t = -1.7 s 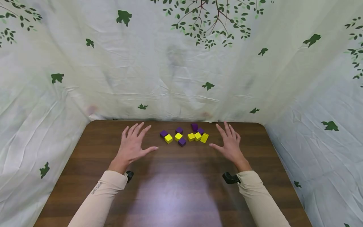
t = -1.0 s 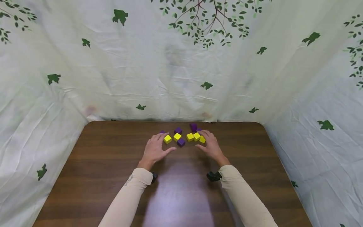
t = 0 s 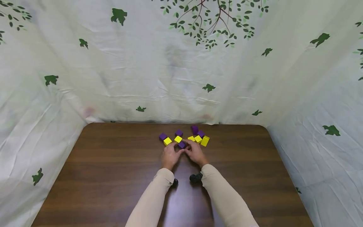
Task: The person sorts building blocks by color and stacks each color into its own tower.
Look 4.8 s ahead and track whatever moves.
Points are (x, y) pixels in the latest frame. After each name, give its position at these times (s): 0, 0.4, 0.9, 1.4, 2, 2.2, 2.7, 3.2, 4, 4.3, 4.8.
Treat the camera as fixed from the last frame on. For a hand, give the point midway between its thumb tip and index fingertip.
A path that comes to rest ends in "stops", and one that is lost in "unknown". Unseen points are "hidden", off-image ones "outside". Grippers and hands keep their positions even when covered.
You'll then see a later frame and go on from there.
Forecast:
purple cube: (182, 145) (181, 146) (183, 149) (172, 158) (157, 162) stops
left hand: (175, 146) (176, 147) (176, 150) (166, 158) (150, 162) (149, 163) stops
right hand: (177, 145) (177, 146) (177, 149) (169, 159) (153, 163) (152, 163) (153, 164) (154, 164) (195, 137) (198, 135) (196, 134)

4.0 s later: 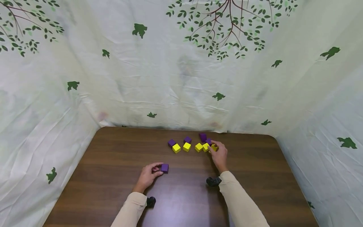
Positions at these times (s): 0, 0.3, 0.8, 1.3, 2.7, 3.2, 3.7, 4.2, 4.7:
purple cube: (209, 142) (209, 142) (209, 141) (210, 141) (194, 154) (179, 164) (172, 168) stops
right hand: (204, 144) (206, 142) (205, 141) (205, 142) (190, 154) (175, 164) (168, 168) stops

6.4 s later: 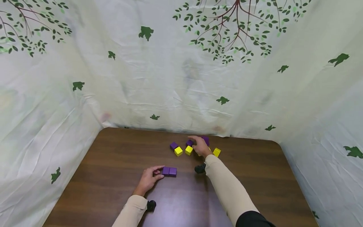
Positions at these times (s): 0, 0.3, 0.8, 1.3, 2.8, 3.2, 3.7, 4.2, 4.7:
purple cube: (189, 143) (191, 144) (192, 144) (192, 142) (170, 164) (168, 166) (167, 168) stops
right hand: (186, 142) (186, 143) (187, 145) (187, 142) (166, 164) (164, 166) (162, 168) (162, 168) (165, 165)

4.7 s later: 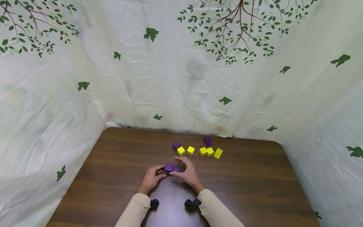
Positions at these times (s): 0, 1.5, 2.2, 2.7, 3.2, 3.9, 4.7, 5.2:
purple cube: (176, 146) (176, 146) (176, 145) (175, 147) (175, 146) (177, 146) (179, 161) (177, 168)
right hand: (168, 164) (171, 144) (171, 145) (171, 147) (171, 146) (173, 146) (175, 160) (173, 168)

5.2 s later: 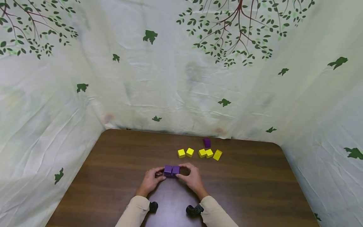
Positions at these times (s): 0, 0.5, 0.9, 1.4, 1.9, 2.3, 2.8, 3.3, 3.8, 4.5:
purple triangular block: (207, 144) (207, 144) (207, 144) (207, 144) (207, 144) (207, 142) (206, 141) (206, 142) (207, 141) (200, 148)
right hand: (172, 170) (171, 170) (172, 170) (192, 161) (206, 144) (203, 141) (201, 140) (202, 142) (202, 141) (197, 148)

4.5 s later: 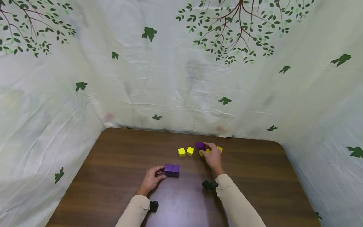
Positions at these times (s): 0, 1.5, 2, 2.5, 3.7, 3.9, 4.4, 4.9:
purple triangular block: (201, 146) (176, 164) (172, 166) stops
left hand: (160, 172) (161, 172) (161, 172) (161, 171) (159, 169) (161, 161) (171, 152) (175, 152)
right hand: (197, 147) (173, 163) (168, 166) (168, 166) (182, 161) (184, 156) (181, 151) (179, 150)

